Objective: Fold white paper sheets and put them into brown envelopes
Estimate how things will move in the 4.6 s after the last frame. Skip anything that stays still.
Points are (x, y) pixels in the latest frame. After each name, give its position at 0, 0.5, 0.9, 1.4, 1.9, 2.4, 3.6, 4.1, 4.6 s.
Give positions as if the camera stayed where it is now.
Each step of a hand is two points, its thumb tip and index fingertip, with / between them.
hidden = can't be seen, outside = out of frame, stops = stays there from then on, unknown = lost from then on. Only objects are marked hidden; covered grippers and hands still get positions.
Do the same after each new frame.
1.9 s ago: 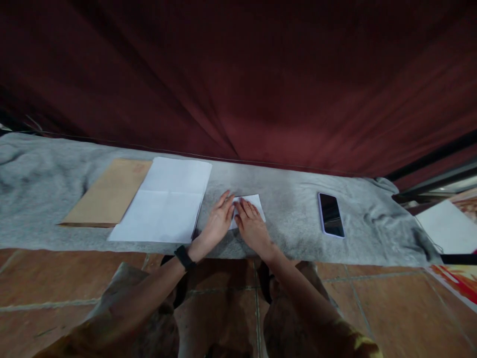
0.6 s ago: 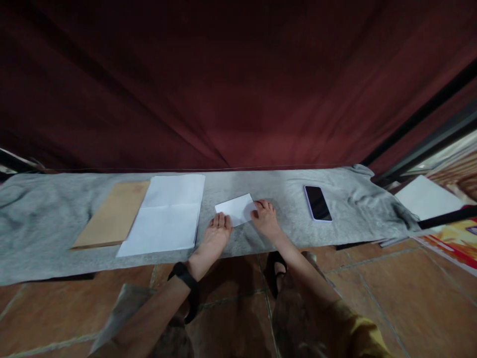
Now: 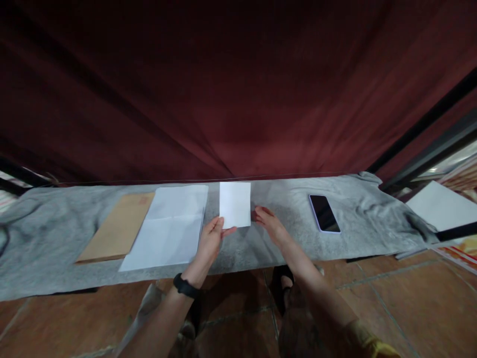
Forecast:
folded white paper sheet: (235, 204) (239, 216) (238, 224) (242, 217) (247, 222) (246, 222) (243, 222) stops
left hand: (226, 217)/(228, 220) (234, 220)/(233, 222) (227, 212)/(224, 216) (232, 216)/(229, 217) (236, 232)/(235, 232) (235, 230)/(232, 232) (226, 225)/(226, 226) (225, 228)/(225, 229) (225, 231)/(223, 234)
right hand: (257, 209)/(255, 210) (249, 222)/(249, 223) (248, 230)/(248, 231) (251, 224)/(253, 226) (242, 227)/(235, 220) (237, 232)/(234, 218) (239, 231)/(237, 217) (241, 235)/(240, 218) (234, 245)/(232, 229)

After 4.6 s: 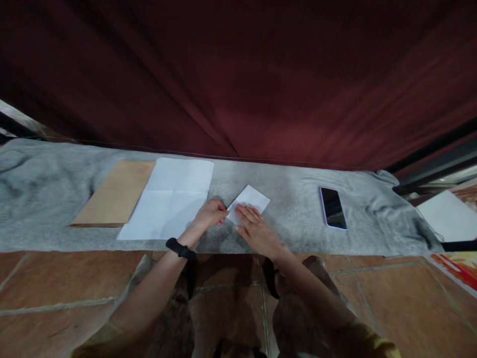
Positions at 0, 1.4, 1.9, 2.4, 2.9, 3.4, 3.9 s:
folded white paper sheet: (247, 206) (243, 196) (245, 197) (246, 203) (263, 184) (240, 199) (238, 195)
left hand: (227, 212)/(226, 215) (234, 205)/(228, 208) (246, 213)/(240, 212) (233, 200)/(227, 203) (232, 191)/(230, 195) (237, 201)/(236, 198) (236, 197)/(237, 195)
right hand: (237, 228)/(236, 211) (263, 211)/(262, 205) (259, 208)/(263, 205) (262, 211)/(263, 210) (277, 196)/(275, 198) (244, 224)/(238, 219) (239, 222)/(243, 197)

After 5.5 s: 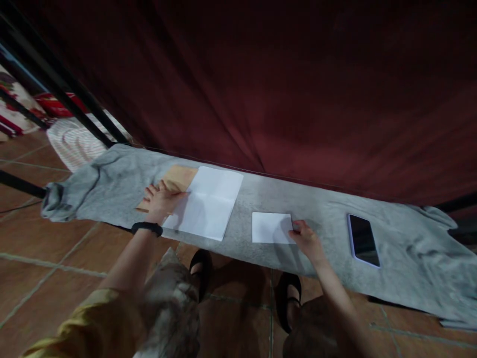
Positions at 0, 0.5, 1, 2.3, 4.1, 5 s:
brown envelope: (170, 187) (155, 172) (130, 146) (245, 207) (257, 239) (260, 245)
right hand: (293, 231)/(292, 223) (288, 229)/(289, 218) (287, 221)/(287, 210) (273, 224)/(271, 222) unknown

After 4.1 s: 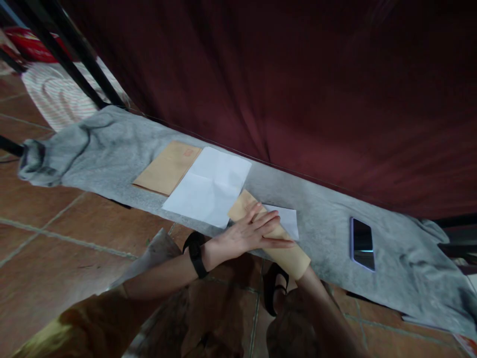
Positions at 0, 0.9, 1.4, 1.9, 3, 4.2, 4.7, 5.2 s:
folded white paper sheet: (283, 221) (283, 221) (283, 221) (283, 221) (299, 213) (296, 214) (297, 215) (300, 217)
brown envelope: (270, 235) (274, 240) (275, 238) (260, 217) (237, 198) (244, 201) (251, 205) (254, 206)
left hand: (259, 235)/(293, 244) (264, 238)/(296, 246) (258, 242)/(290, 237) (245, 224)/(269, 204) (225, 212)/(239, 181) (233, 214)/(249, 186) (239, 217)/(256, 188) (241, 218)/(258, 190)

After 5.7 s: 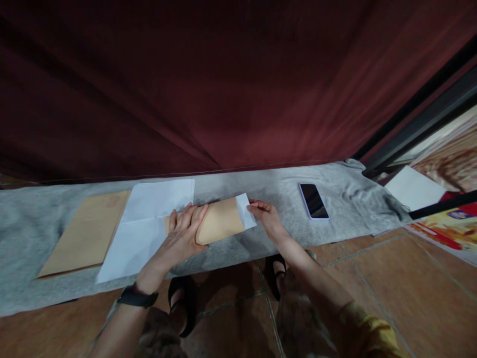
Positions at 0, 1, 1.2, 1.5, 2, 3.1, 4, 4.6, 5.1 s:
brown envelope: (209, 223) (213, 221) (212, 222) (212, 221) (220, 204) (231, 204) stops
left hand: (204, 242)/(205, 207) (208, 243)/(208, 206) (207, 243)/(208, 206) (208, 242)/(208, 206) (214, 229)/(202, 199) (230, 229)/(225, 218) (229, 236)/(228, 226) (226, 231)/(230, 231) (230, 239)/(238, 228)
right hand: (247, 208)/(247, 212) (242, 213)/(242, 218) (241, 214)/(242, 218) (242, 216)/(244, 212) (248, 213)/(250, 211) (250, 226)/(248, 217) (244, 233)/(238, 230) (243, 228)/(240, 228) (245, 227)/(241, 228)

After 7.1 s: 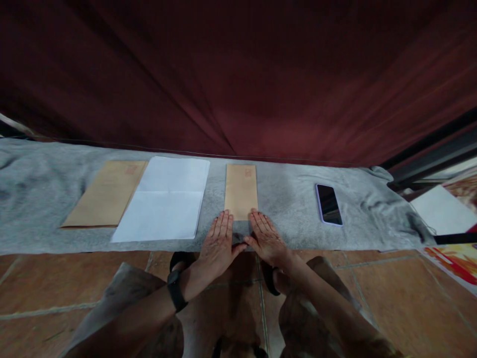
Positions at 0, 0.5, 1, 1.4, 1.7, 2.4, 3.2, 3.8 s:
left hand: (244, 244)/(231, 217) (238, 242)/(228, 217) (230, 239)/(228, 219) (238, 234)/(238, 213) (258, 218)/(256, 202) (243, 201)/(240, 187) (255, 250)/(248, 220) (247, 248)/(239, 220)
right hand: (246, 239)/(250, 216) (241, 239)/(246, 212) (234, 243)/(238, 218) (243, 241)/(245, 217) (243, 242)/(245, 221) (242, 242)/(245, 218) (248, 239)/(246, 219) (254, 236)/(256, 213)

